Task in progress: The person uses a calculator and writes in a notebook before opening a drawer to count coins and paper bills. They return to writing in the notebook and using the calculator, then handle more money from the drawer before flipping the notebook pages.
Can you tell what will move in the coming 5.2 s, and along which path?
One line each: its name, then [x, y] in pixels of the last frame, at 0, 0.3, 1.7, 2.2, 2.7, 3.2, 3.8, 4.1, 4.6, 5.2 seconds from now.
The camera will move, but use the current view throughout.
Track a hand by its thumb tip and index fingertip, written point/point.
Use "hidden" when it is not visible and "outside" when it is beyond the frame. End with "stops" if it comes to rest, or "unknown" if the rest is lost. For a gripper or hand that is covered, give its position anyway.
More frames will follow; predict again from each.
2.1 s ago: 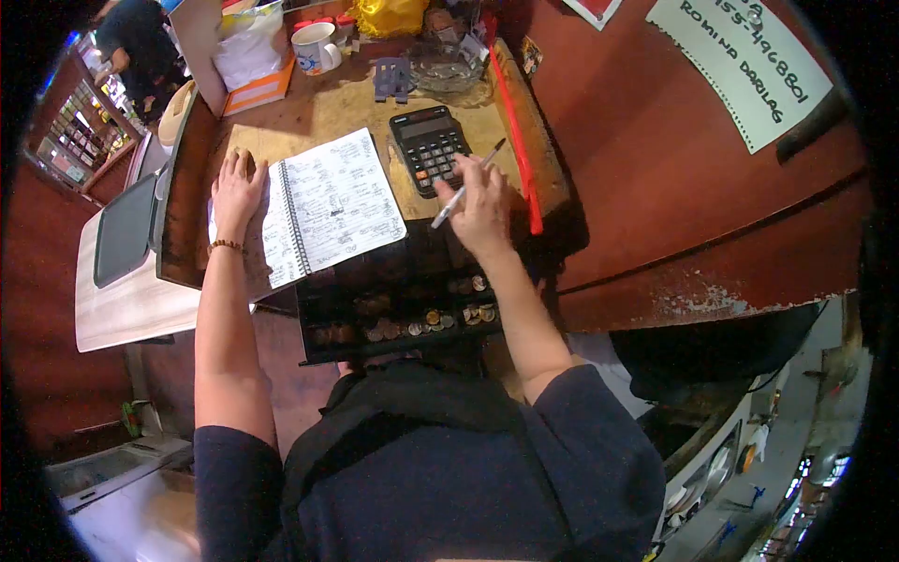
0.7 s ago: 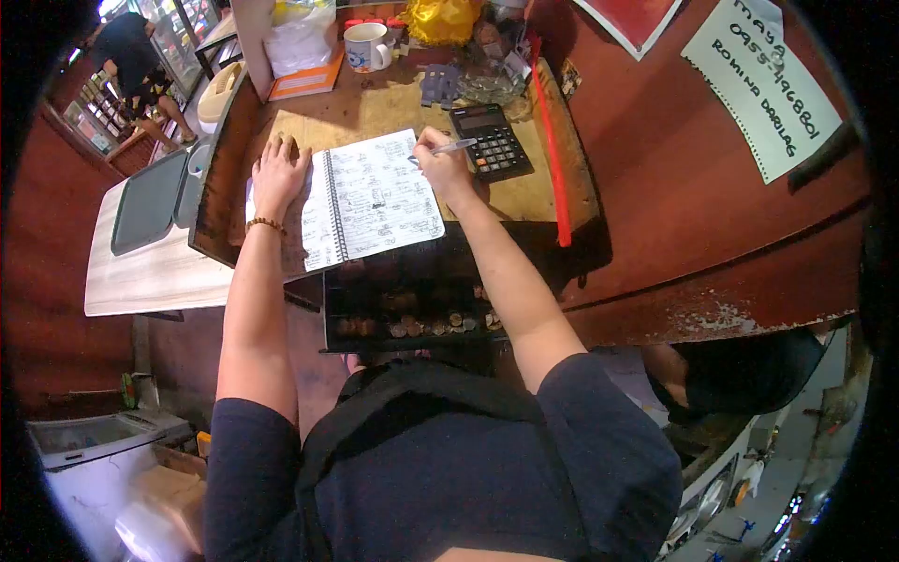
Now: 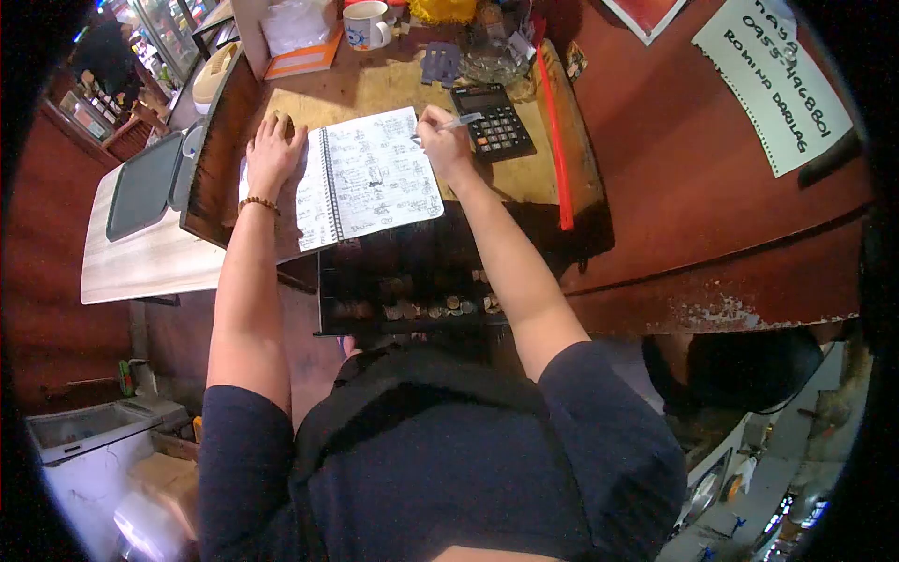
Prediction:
right hand: [421, 122]/[422, 126] [423, 119]/[425, 123] [425, 111]/[429, 113] [428, 106]/[429, 103] stops

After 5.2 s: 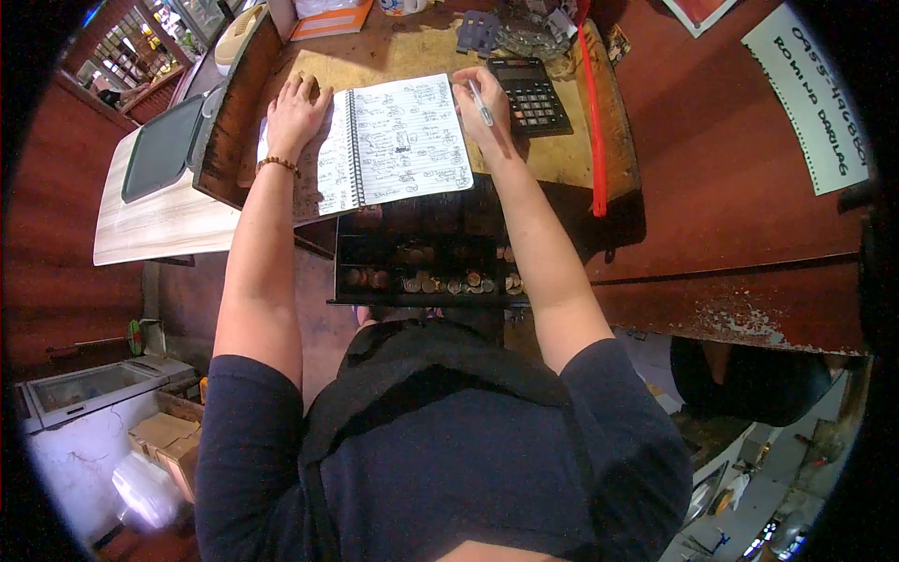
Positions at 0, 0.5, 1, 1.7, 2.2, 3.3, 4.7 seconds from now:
ballpoint pen: [479, 103] [478, 103] [478, 102] [479, 102] [475, 96] [397, 117] [428, 100]
right hand: [458, 81]/[460, 74] [457, 81]/[459, 73] [458, 81]/[460, 74] [457, 81]/[459, 73] [457, 81]/[467, 67] [476, 85]/[466, 68] [424, 107]/[420, 93]

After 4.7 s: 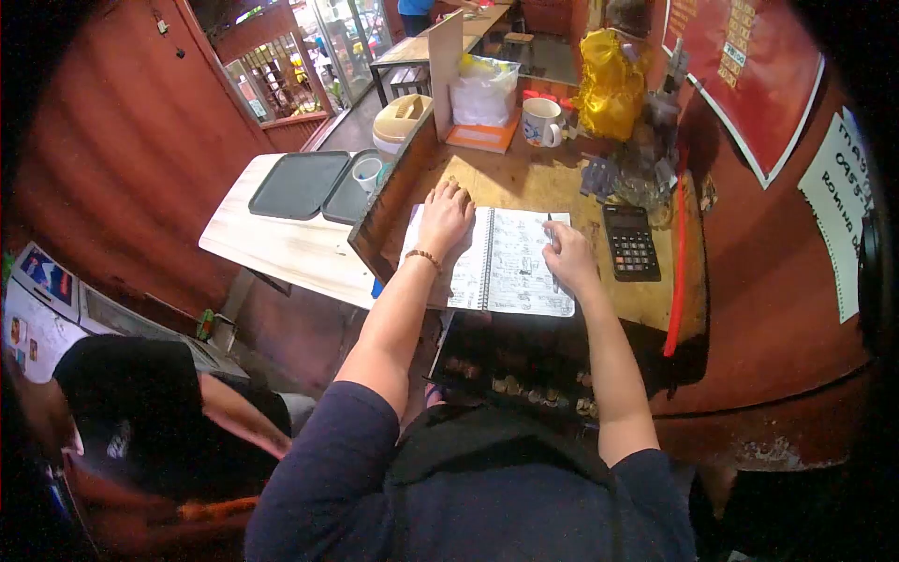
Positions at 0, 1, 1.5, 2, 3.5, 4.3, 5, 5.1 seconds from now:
ballpoint pen: [552, 233] [579, 242] [583, 247] [594, 239] [590, 243] [560, 219] [549, 233] [549, 233]
spiral notebook: [489, 260] [489, 260] [487, 257] [492, 260] [487, 251] [501, 229] stops
left hand: [471, 201]/[465, 191] [513, 317]/[516, 254] [509, 305]/[516, 259] [521, 270]/[519, 264] [413, 275]/[414, 275] [432, 246]/[428, 248] stops
right hand: [549, 240]/[548, 227] [567, 216]/[580, 222] [572, 213]/[580, 221] [587, 208]/[591, 218] [579, 211]/[584, 218] [558, 228]/[560, 207] [547, 344]/[546, 332] [548, 341]/[553, 331]

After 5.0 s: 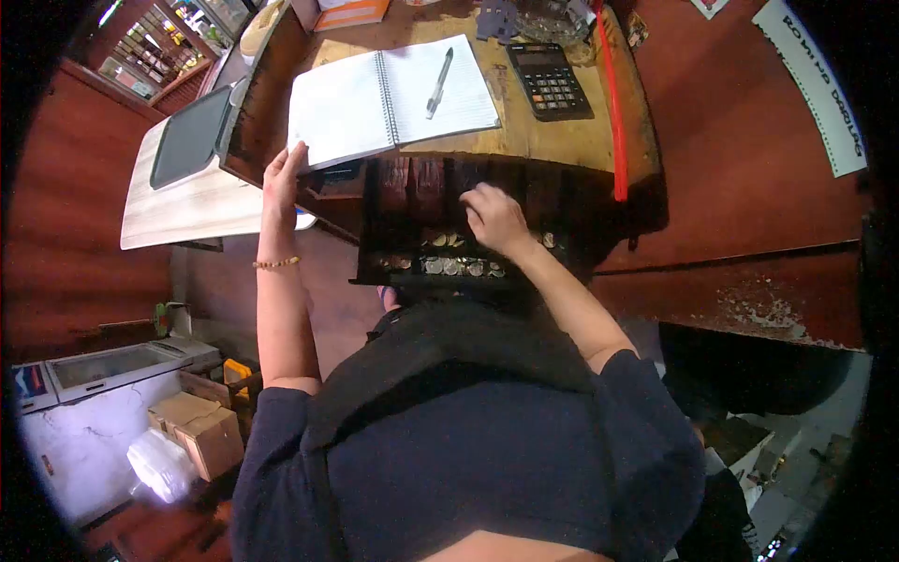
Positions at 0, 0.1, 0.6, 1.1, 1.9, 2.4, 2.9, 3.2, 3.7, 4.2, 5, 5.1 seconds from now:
stack of purple banknotes: [468, 176] [468, 176] [468, 176] [462, 181] [414, 222] [428, 235] [425, 236] [425, 237] [414, 231] [410, 234] [400, 243] [393, 245]
left hand: [300, 142]/[309, 141] [299, 139]/[308, 138] [290, 194]/[275, 183] [313, 221]/[309, 213] [417, 210]/[439, 217] [413, 222]/[416, 223] [407, 222]/[413, 220] [412, 225]/[418, 226] [394, 222]/[403, 219] [392, 226]/[394, 221] [399, 236]/[407, 225] [384, 237]/[391, 226]
right hand: [473, 208]/[469, 195] [477, 206]/[480, 194] [467, 190]/[475, 188] [464, 195]/[453, 172] [425, 259]/[422, 236] [448, 202]/[452, 212] [448, 206]/[449, 203] [440, 213]/[441, 208] [437, 208]/[435, 201] [432, 211]/[430, 203] [405, 221]/[405, 221] [396, 222]/[399, 220]

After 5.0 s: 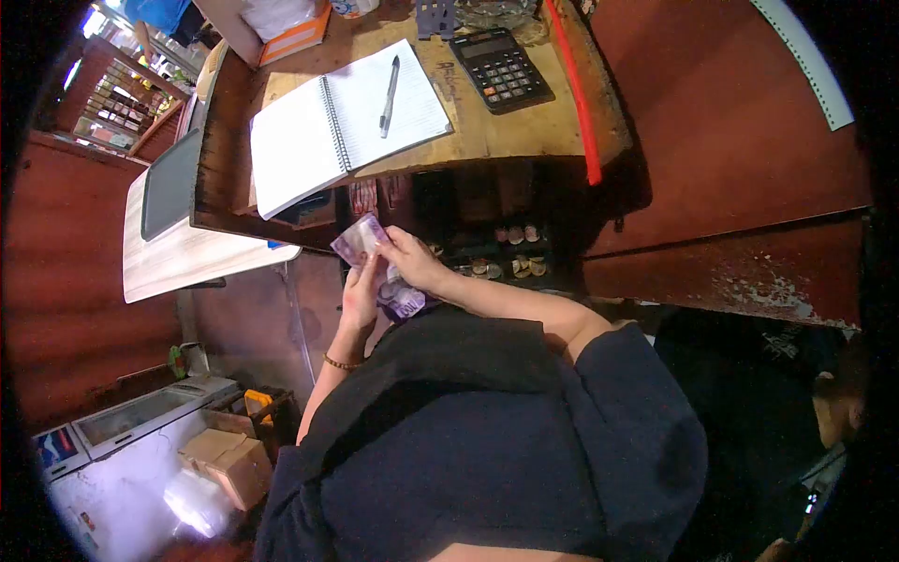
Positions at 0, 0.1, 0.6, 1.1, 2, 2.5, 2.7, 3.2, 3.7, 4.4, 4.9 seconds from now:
stack of purple banknotes: [377, 266] [369, 269] [364, 286] [327, 279] [445, 199] [437, 196] hidden hidden hidden hidden hidden
stack of red banknotes: [395, 198] [395, 198] [395, 198] [395, 198] [395, 198] [395, 198] [395, 198] [395, 198] [392, 195] [357, 236] [382, 226]
left hand: [371, 260]/[380, 246] [358, 263]/[365, 249] [378, 282]/[385, 273] [314, 251]/[305, 237] [313, 248]/[317, 237] [363, 212]/[371, 206] [396, 197]/[405, 197] [354, 206]/[359, 199] [316, 273]/[322, 266] [347, 226]/[361, 213] [313, 223]/[313, 215]
right hand: [377, 243]/[378, 242] [367, 246]/[370, 243] [364, 245]/[338, 224] [360, 310]/[361, 279] [432, 206]/[441, 207] [449, 167]/[462, 176] [443, 188]/[449, 180] [411, 212]/[401, 204] [389, 193]/[380, 170] [388, 257]/[393, 233] [406, 255]/[406, 241]

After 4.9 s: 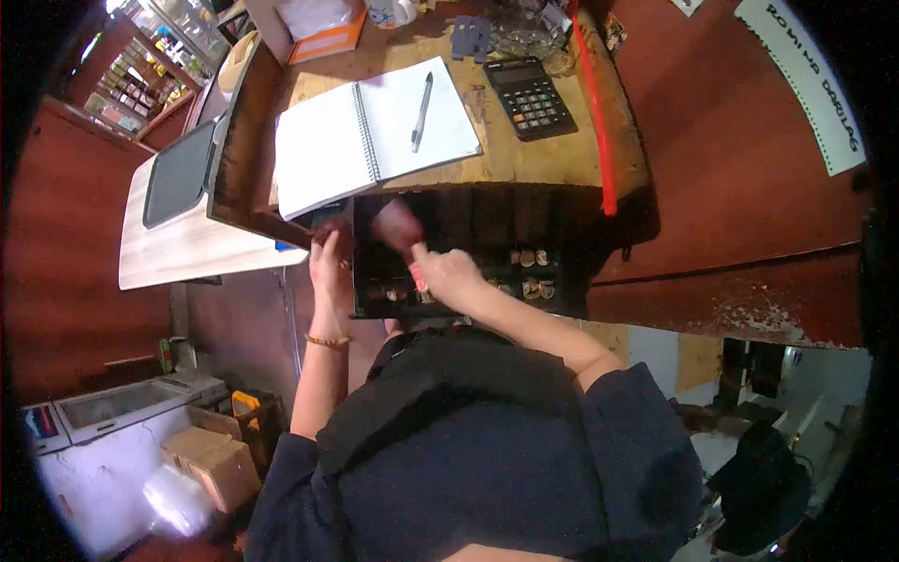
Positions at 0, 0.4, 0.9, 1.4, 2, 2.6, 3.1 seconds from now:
stack of red banknotes: [405, 239] [422, 215] [420, 213] hidden hidden hidden hidden
black cash drawer: [461, 256] [461, 256] [455, 258] [440, 247] [417, 229] hidden hidden
left hand: [334, 229]/[334, 221] [321, 288]/[319, 280] [343, 292]/[385, 304] [345, 262]/[374, 284] [383, 223]/[404, 219] [348, 401]/[347, 399] [314, 351]/[315, 354]
right hand: [423, 270]/[425, 256] [423, 236]/[424, 235] [428, 240]/[448, 238] [426, 234]/[435, 220] [428, 216]/[437, 211] [418, 207]/[429, 205] [410, 304]/[405, 303]

